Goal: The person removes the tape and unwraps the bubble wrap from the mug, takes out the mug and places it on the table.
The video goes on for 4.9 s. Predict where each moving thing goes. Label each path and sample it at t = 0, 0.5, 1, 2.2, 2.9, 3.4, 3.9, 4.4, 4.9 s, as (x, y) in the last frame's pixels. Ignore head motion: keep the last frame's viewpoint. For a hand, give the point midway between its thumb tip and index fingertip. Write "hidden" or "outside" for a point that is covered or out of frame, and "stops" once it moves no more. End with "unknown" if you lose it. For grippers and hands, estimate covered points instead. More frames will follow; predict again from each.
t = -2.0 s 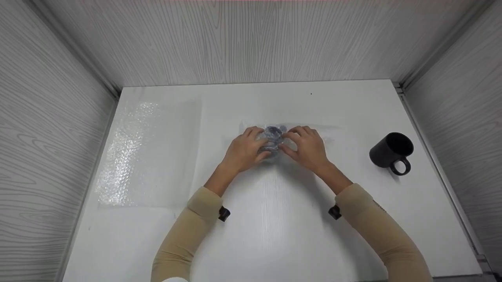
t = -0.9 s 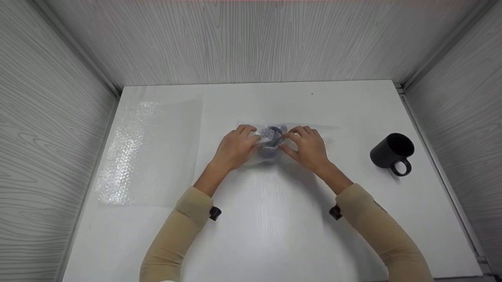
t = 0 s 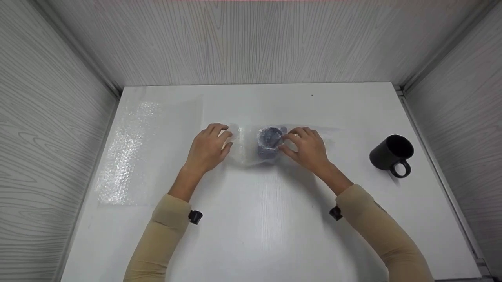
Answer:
left hand: (227, 135) (214, 137) (207, 138) (198, 143) (199, 148) (199, 146) (199, 133) (220, 127) (239, 123)

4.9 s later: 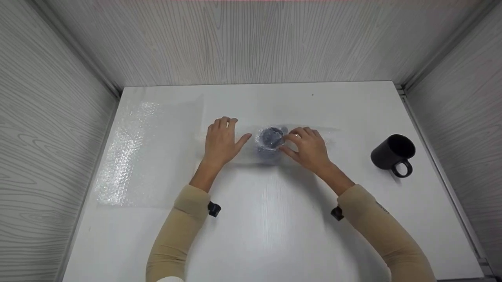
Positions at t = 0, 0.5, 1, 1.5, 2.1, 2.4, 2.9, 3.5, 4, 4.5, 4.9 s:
left hand: (239, 124) (253, 125) (261, 125) (261, 126) (260, 126) stops

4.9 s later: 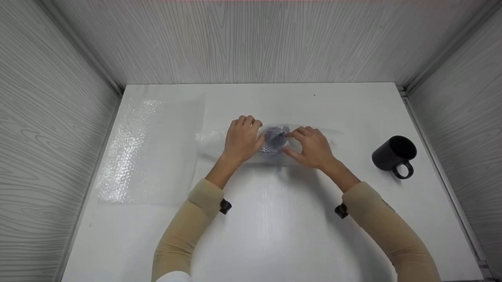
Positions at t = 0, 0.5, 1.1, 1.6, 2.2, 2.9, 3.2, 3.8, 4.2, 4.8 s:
clear bubble wrap sheet: (268, 144) (268, 145) (268, 146) (268, 147) (268, 151) (267, 154) (267, 156) stops
left hand: (259, 126) (256, 128) (250, 133) (250, 140) (249, 153) (248, 165) (247, 172) (246, 181) (244, 188) (245, 194)

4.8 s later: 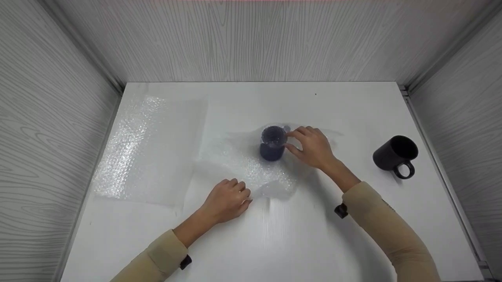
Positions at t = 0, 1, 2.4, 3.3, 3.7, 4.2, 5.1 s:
left hand: (245, 193) (241, 203) (240, 178) stops

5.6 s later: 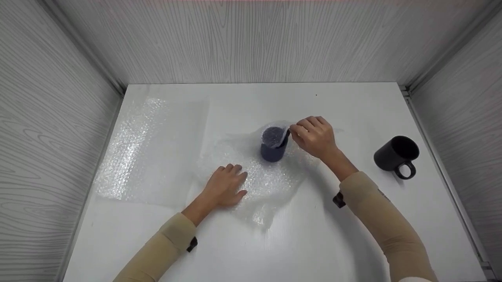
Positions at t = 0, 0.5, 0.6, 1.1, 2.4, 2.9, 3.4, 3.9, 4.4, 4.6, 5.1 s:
right hand: (289, 122) (289, 115) (290, 114) (296, 108) (290, 107) (289, 107) (291, 109) (286, 118) (282, 128) (279, 131) (273, 135)

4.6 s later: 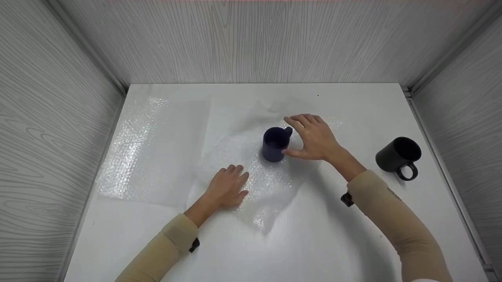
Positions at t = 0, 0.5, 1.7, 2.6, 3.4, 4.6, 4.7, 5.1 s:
dark blue mug: (275, 144) (275, 144) (275, 144) (275, 144) (276, 146) (286, 149) (289, 150) (300, 152)
right hand: (280, 131) (274, 135) (269, 138) (270, 138) (271, 139) (282, 144) (285, 144) (297, 146)

